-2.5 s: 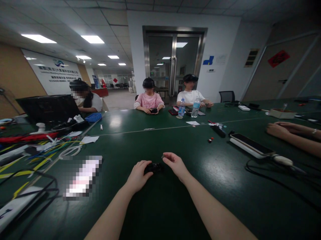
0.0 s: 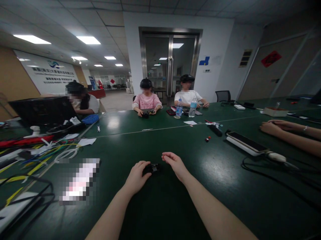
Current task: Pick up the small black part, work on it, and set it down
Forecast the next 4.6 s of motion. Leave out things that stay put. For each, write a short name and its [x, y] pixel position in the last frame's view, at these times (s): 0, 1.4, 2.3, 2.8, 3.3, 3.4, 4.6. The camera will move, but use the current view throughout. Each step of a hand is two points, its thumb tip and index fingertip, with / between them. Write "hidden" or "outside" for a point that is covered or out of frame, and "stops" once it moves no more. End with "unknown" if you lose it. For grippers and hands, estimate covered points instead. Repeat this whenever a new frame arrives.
right hand: [165, 157]/[163, 154] [165, 158]/[163, 155] [165, 158]/[162, 155] [164, 158]/[162, 156] [161, 162]/[158, 160] [160, 162]/[158, 161] [156, 173]/[154, 169]

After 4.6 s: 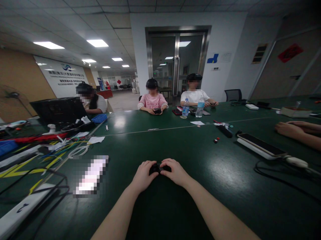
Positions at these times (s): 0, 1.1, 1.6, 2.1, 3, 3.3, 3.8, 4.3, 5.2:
small black USB receiver: [160, 169] [167, 157] [169, 156] [170, 155] [170, 154] [170, 155] [169, 156] [162, 163] [159, 167]
right hand: [163, 173]/[161, 168] [169, 160]/[167, 155] [172, 157]/[169, 153] [173, 156]/[171, 152] [172, 157]/[171, 152] [172, 157]/[171, 152] [171, 158]/[170, 153] [165, 165]/[163, 160] [162, 170]/[159, 166]

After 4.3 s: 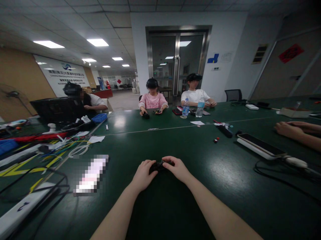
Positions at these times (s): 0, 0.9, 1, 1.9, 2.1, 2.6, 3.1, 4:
small black USB receiver: [162, 162] [159, 167] stops
right hand: [165, 164]/[163, 159] [162, 169]/[159, 165] [162, 170]/[159, 165] [162, 173]/[159, 167] [163, 173]/[160, 164] [169, 160]/[166, 157] stops

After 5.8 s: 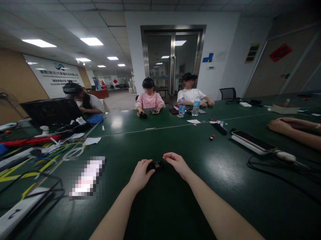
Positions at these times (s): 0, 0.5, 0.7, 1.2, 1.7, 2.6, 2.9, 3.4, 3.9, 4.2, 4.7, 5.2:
small black USB receiver: [157, 165] [157, 165] [157, 165] [157, 166] [158, 164] [164, 156] stops
right hand: [166, 158]/[164, 156] [166, 159]/[164, 156] [164, 161]/[162, 158] [159, 172]/[157, 165] [160, 168]/[159, 165] [166, 158]/[164, 153] stops

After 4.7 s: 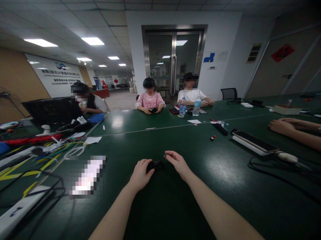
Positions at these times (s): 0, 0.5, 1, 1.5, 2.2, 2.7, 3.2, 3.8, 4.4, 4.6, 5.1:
small black USB receiver: [165, 155] [164, 155] [161, 158] [157, 163] stops

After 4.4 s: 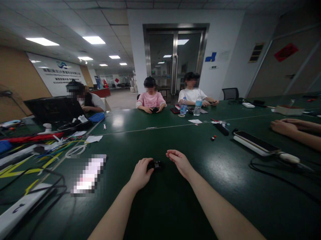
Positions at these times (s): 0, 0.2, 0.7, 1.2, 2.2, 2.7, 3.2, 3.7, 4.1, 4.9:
small black USB receiver: [156, 165] [156, 165] [156, 165] [156, 165] [156, 165] [156, 165] [157, 166] [157, 164] [158, 160] [163, 154]
right hand: [170, 155]/[168, 151] [170, 154]/[168, 151] [170, 154]/[168, 151] [170, 154]/[168, 151] [170, 155]/[167, 152] [165, 159]/[162, 156] [158, 170]/[157, 163] [158, 167]/[157, 164] [161, 162]/[159, 159] [166, 156]/[164, 151]

